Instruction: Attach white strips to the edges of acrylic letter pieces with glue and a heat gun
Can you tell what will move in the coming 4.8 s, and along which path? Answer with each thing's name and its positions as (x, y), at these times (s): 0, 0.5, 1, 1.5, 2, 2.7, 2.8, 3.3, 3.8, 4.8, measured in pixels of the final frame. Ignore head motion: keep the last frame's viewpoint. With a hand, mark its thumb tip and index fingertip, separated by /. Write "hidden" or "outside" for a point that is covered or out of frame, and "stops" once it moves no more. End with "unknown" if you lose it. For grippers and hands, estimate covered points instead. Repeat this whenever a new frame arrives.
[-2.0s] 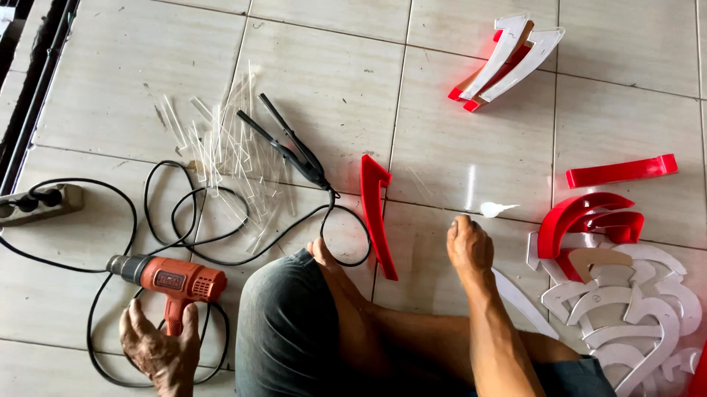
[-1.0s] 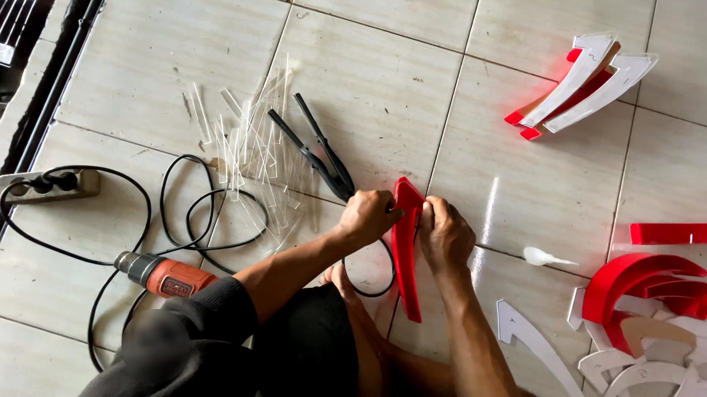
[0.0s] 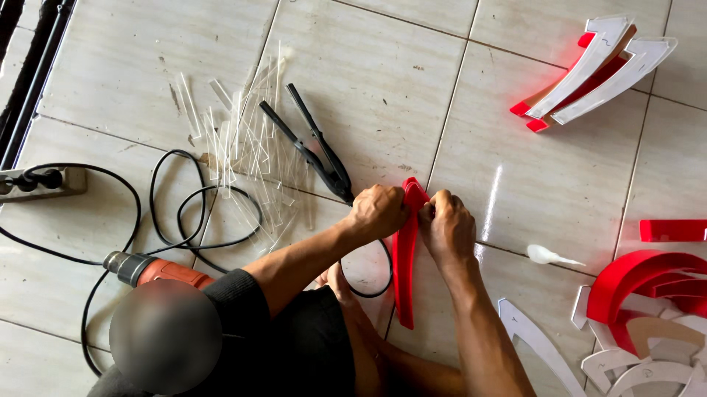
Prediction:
left hand: (406, 209)/(396, 209) (403, 210)/(396, 213) (403, 205)/(399, 195) (405, 204)/(412, 187) (404, 202)/(412, 187) (403, 204)/(410, 194) (404, 203)/(409, 188) (407, 201)/(408, 185) (409, 205)/(412, 197) (398, 204)/(402, 192)
right hand: (428, 207)/(433, 209) (428, 210)/(432, 212) (427, 209)/(422, 191) (427, 209)/(419, 189) (432, 207)/(422, 203) (433, 210)/(426, 207) (429, 209)/(427, 208) (423, 205)/(430, 194) stops

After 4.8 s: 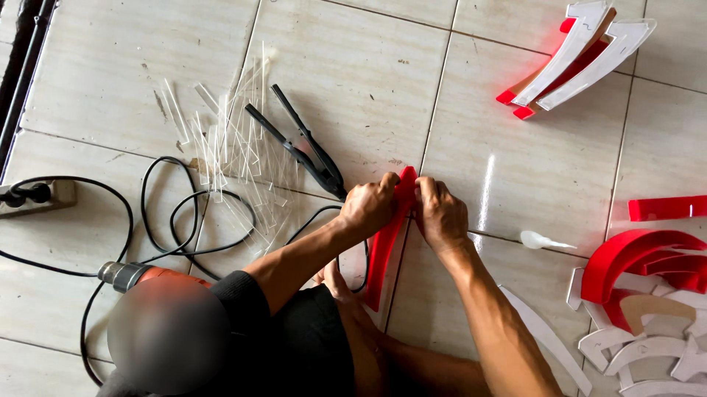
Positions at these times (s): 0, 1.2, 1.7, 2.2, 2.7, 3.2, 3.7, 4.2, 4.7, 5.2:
left hand: (388, 197)/(392, 184) (391, 199)/(403, 167) (391, 200)/(405, 168) (405, 195)/(405, 188) (401, 197)/(410, 188) (391, 200)/(407, 174) (392, 201)/(405, 171) (396, 200)/(400, 190) (399, 197)/(389, 190) (400, 194)/(390, 192)
right hand: (417, 193)/(419, 186) (418, 189)/(422, 169) (417, 187)/(421, 173) (417, 187)/(422, 179) (418, 197)/(425, 183) stops

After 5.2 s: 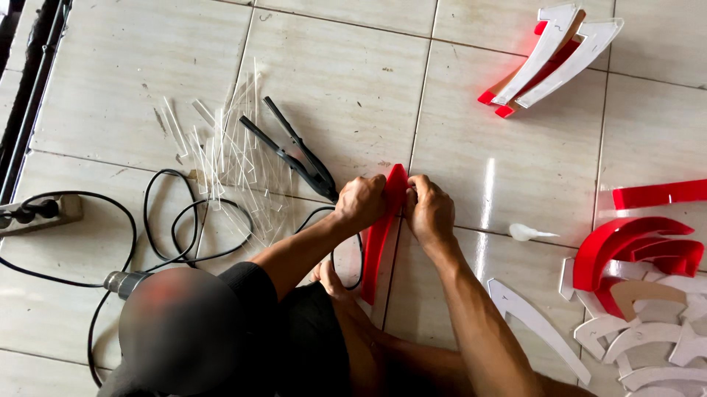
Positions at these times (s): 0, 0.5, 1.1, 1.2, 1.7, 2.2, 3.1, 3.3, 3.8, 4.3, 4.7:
left hand: (389, 192)/(380, 191) (381, 195)/(379, 190) (385, 196)/(383, 188) (385, 195)/(383, 187) (386, 193)/(384, 188) (386, 195)/(384, 188) (384, 195)/(384, 189) (383, 194)/(382, 188) (385, 194)/(381, 188) (386, 193)/(384, 184) (405, 172)/(386, 179)

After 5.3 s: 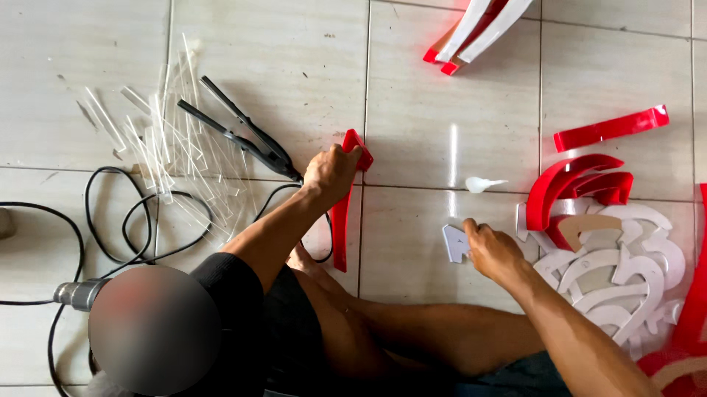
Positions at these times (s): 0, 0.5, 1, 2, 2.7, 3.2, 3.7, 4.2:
red acrylic letter shell shaped like a 1: (344, 198) (344, 199) (345, 199) (347, 197) (349, 185) stops
flat white letter piece shaped like a 1: (460, 245) (414, 231) (414, 247) (414, 247) (414, 247) (427, 235) (426, 226) (425, 199)
thin translucent white strip: hidden hidden hidden (358, 134) hidden hidden (413, 187) (406, 187)
left hand: (373, 152)/(352, 155) (368, 145)/(347, 153) (364, 142)/(345, 155) (344, 165)/(342, 145) (408, 184)/(410, 166) (388, 202)/(394, 192) (401, 205)/(405, 197) (402, 203)/(403, 197)
right hand: (471, 254)/(473, 234) (399, 174)/(396, 170) (366, 151)/(367, 145) (370, 152)/(375, 150) (463, 200)/(466, 189) (434, 217)/(432, 210) (433, 219)/(433, 214) (428, 220)/(433, 202)

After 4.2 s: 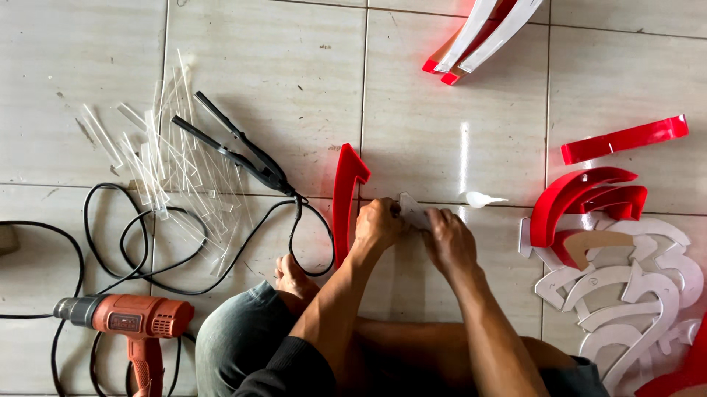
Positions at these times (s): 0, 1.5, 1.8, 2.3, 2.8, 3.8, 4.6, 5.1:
left hand: (397, 218)/(399, 211) (401, 214)/(399, 207) (400, 213)/(400, 207) (397, 214)/(398, 202) (404, 214)/(414, 197) (399, 216)/(394, 206) (397, 216)/(400, 210) (396, 215)/(400, 209)
right hand: (424, 236)/(429, 217) (429, 218)/(422, 206) (430, 221)/(421, 207) (435, 223)/(423, 207) (441, 222)/(424, 212) (432, 225)/(428, 220) stops

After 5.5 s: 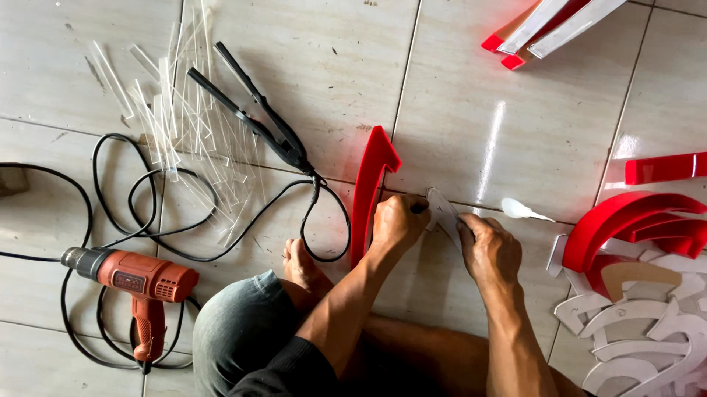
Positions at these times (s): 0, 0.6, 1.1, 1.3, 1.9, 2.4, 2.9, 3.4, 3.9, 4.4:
flat white letter piece shaped like a 1: (450, 224) (449, 223) (452, 225) (468, 245) (474, 248) (477, 242) (477, 239) (478, 240) (468, 230) (470, 245)
small white glue bottle: (518, 210) (518, 210) (518, 210) (518, 210) (517, 218) (443, 244) (443, 241) (447, 247) (476, 247) (506, 202)
right hand: (460, 225)/(458, 219) (460, 225)/(458, 219) (464, 224)/(462, 219) (488, 234)/(487, 236) (505, 222)/(515, 211) (442, 261)/(446, 246) (450, 260)/(447, 245) (452, 268)/(450, 254) (477, 266)/(474, 257) (498, 220)/(518, 200)

